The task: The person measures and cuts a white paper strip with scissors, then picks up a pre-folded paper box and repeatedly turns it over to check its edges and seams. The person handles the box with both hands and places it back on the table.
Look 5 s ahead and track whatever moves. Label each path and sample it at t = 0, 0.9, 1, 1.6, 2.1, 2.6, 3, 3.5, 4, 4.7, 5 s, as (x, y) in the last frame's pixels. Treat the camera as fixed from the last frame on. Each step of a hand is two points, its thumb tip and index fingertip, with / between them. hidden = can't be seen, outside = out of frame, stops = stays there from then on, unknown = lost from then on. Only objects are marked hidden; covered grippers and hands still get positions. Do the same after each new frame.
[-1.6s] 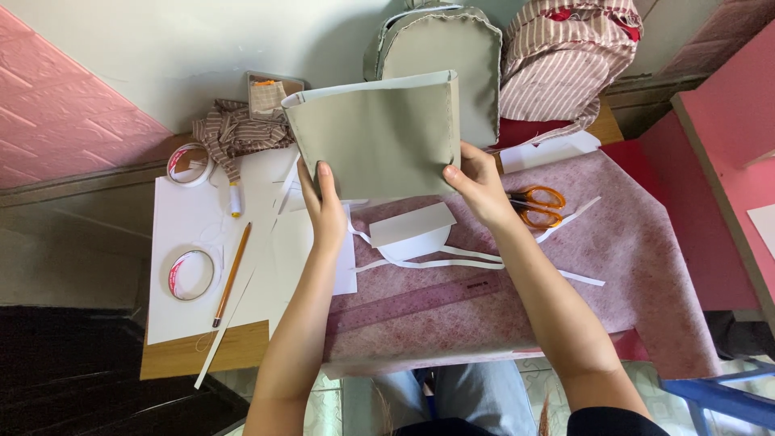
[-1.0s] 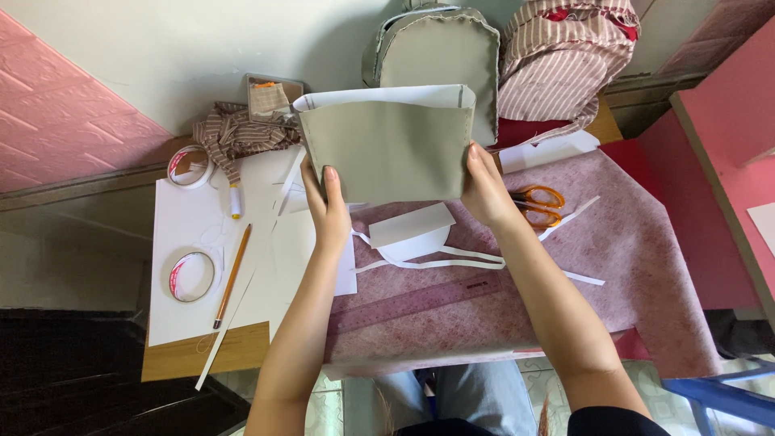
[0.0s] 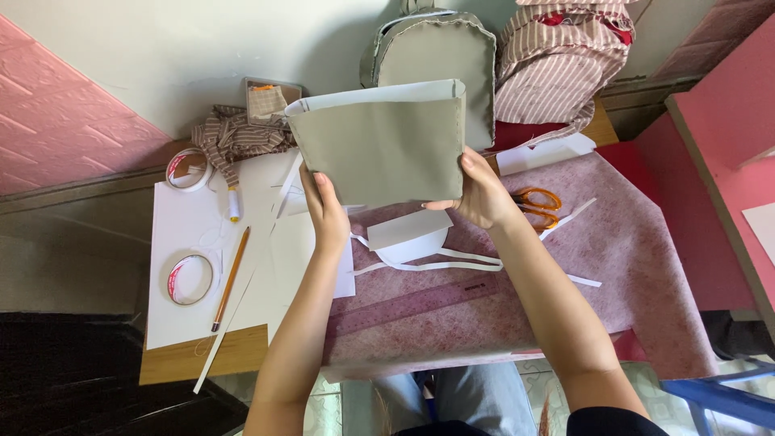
gray-green paper box with white lining: (381, 147) (377, 143) (376, 142) (375, 145) (374, 143) (367, 137) (368, 138) (365, 135) (367, 137) (386, 144) (399, 151)
left hand: (317, 171)/(313, 149) (314, 170)/(313, 149) (313, 170)/(313, 148) (316, 170)/(313, 150) (318, 168)/(311, 151) (310, 162)/(304, 145) (312, 165)/(302, 147) (308, 165)/(295, 147) (313, 167)/(301, 149) (325, 174)/(321, 154) (337, 175)/(333, 154)
right hand: (464, 155)/(436, 140) (473, 139)/(430, 139) (459, 151)/(435, 141) (455, 163)/(432, 143) (450, 159)/(433, 141) (452, 157)/(428, 141) (447, 161)/(427, 147) (453, 156)/(427, 139) (452, 158)/(430, 143) (484, 139)/(459, 121) (484, 133)/(464, 112)

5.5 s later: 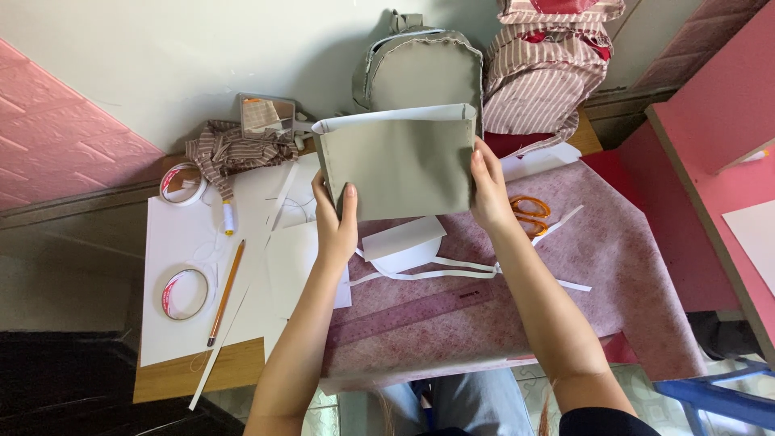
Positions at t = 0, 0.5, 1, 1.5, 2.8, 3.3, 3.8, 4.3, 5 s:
gray-green paper box with white lining: (396, 165) (406, 173) (408, 175) (411, 177) (399, 173) (381, 160) (373, 156) stops
left hand: (350, 186)/(331, 166) (347, 189)/(334, 167) (349, 191)/(336, 167) (356, 197)/(341, 172) (340, 193)/(329, 169) (319, 187)/(314, 166) (311, 191)/(307, 168) (308, 192)/(305, 169) (316, 186)/(308, 164)
right hand: (475, 151)/(458, 131) (497, 130)/(459, 121) (495, 142)/(472, 129) (480, 139)/(466, 129) (461, 146)/(455, 124) (478, 149)/(451, 130) (561, 427)/(524, 369) (531, 302)/(526, 297) (613, 381)/(611, 384)

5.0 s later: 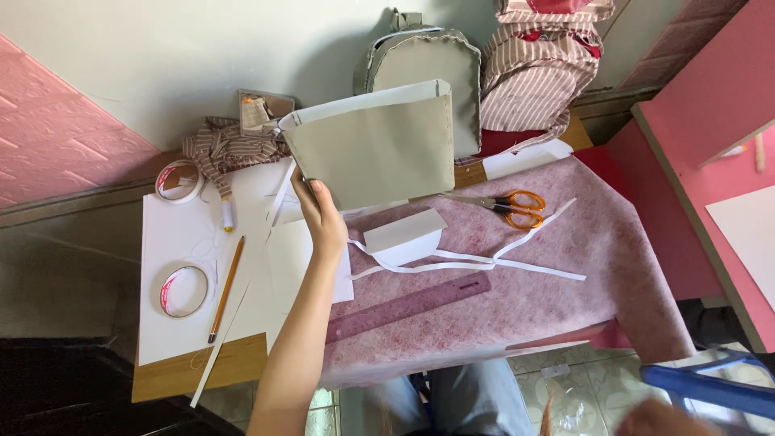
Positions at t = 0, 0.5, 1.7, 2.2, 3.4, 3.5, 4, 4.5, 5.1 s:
right hand: (602, 365)/(600, 369) (556, 239)/(540, 267) (457, 150)/(443, 128) (457, 160)/(442, 142) (442, 161)/(464, 112) (442, 163)/(462, 119) (438, 164)/(462, 121) (439, 162)/(472, 115) (440, 161)/(464, 120)

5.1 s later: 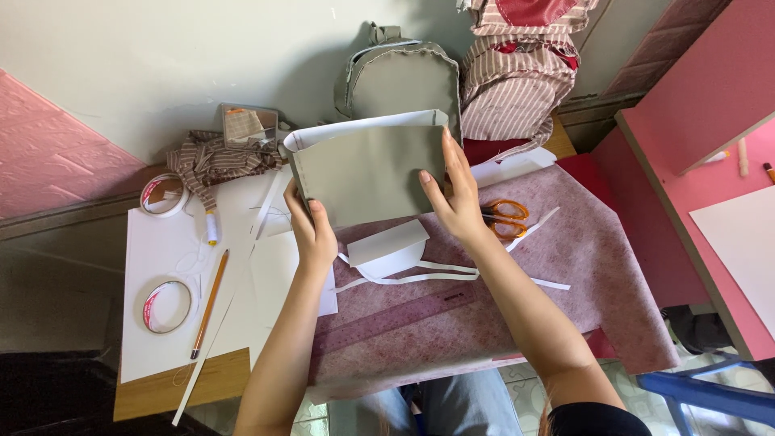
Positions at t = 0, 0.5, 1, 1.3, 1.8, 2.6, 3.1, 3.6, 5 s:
gray-green paper box with white lining: (368, 170) (354, 165) (354, 164) (342, 157) (349, 150) (356, 137) (356, 138) (358, 138) (361, 146)
left hand: (309, 201)/(302, 178) (296, 196)/(290, 173) (296, 197)/(289, 175) (286, 193)/(280, 173) (318, 194)/(287, 169) (333, 197)/(278, 168) stops
right hand: (425, 174)/(447, 133) (411, 187)/(433, 138) (415, 183)/(432, 140) (401, 193)/(419, 143) (417, 181)/(431, 139) (415, 183)/(443, 136) (416, 185)/(441, 140) (415, 188)/(452, 141) (411, 195)/(453, 137)

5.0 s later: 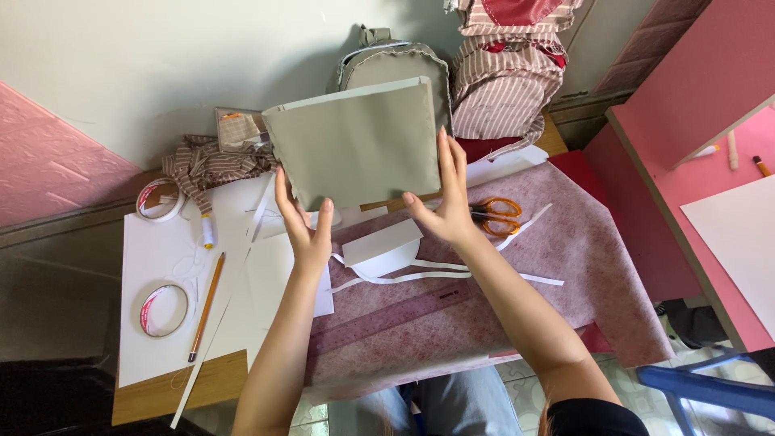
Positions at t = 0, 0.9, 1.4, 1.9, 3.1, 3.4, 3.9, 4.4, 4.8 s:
gray-green paper box with white lining: (355, 145) (360, 153) (359, 155) (359, 153) (362, 154) (363, 154) (368, 157) (371, 161) (360, 173)
left hand: (325, 200)/(277, 171) (331, 202)/(293, 170) (330, 200)/(297, 169) (327, 201)/(299, 171) (290, 201)/(279, 170) (291, 199)/(279, 170) (296, 201)/(285, 172) (301, 200)/(290, 172) (328, 196)/(279, 168)
right hand: (405, 193)/(446, 134) (410, 183)/(434, 135) (415, 179)/(430, 138) (417, 177)/(432, 138) (419, 179)/(446, 136) (416, 177)/(448, 131) (407, 181)/(455, 125) (405, 184)/(458, 124) (391, 197)/(438, 129)

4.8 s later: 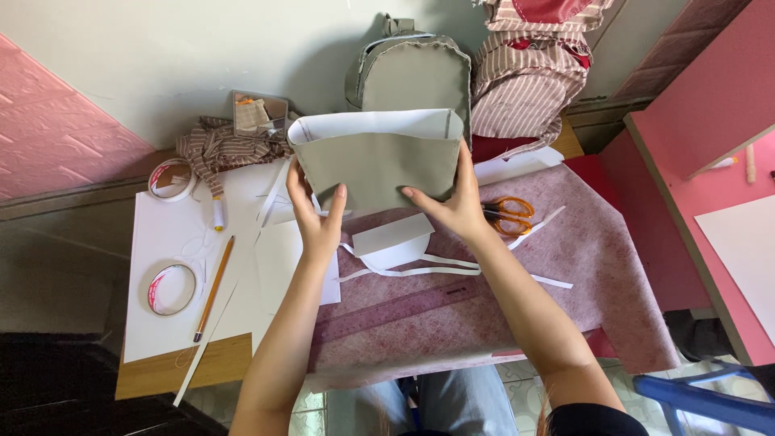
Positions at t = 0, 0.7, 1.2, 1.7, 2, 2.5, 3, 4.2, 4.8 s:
left hand: (343, 186)/(296, 154) (347, 186)/(294, 155) (347, 186)/(293, 157) (348, 188)/(292, 158) (347, 187)/(293, 158) (347, 188)/(292, 159) (350, 188)/(293, 158) (335, 188)/(304, 160) (325, 183)/(311, 154)
right hand: (406, 190)/(458, 125) (406, 190)/(455, 127) (406, 190)/(454, 128) (406, 191)/(456, 129) (406, 191)/(455, 128) (407, 191)/(455, 128) (408, 191)/(457, 128) (421, 179)/(461, 122) (439, 176)/(471, 123)

